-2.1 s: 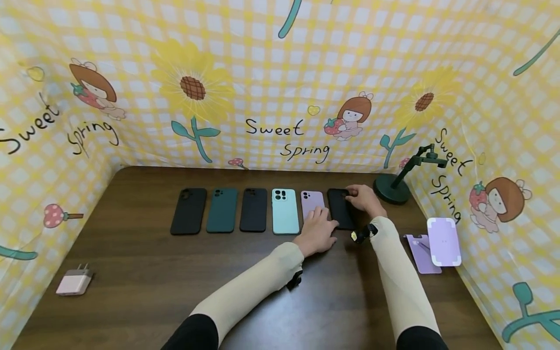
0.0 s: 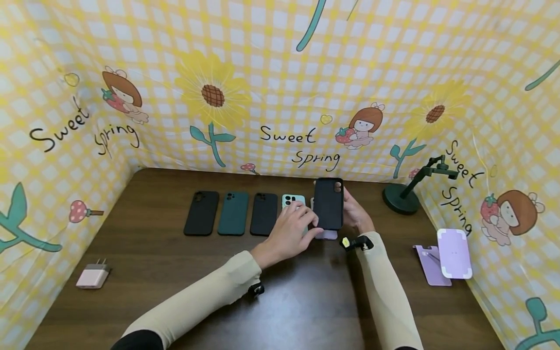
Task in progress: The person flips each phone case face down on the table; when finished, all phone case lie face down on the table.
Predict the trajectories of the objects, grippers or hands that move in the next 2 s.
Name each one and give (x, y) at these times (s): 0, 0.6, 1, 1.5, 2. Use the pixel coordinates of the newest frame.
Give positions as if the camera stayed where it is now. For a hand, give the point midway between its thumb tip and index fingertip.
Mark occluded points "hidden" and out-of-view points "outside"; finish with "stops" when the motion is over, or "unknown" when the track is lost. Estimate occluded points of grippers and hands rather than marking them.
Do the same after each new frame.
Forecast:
left hand: (308, 227) (316, 225) (325, 224) (326, 217) unknown

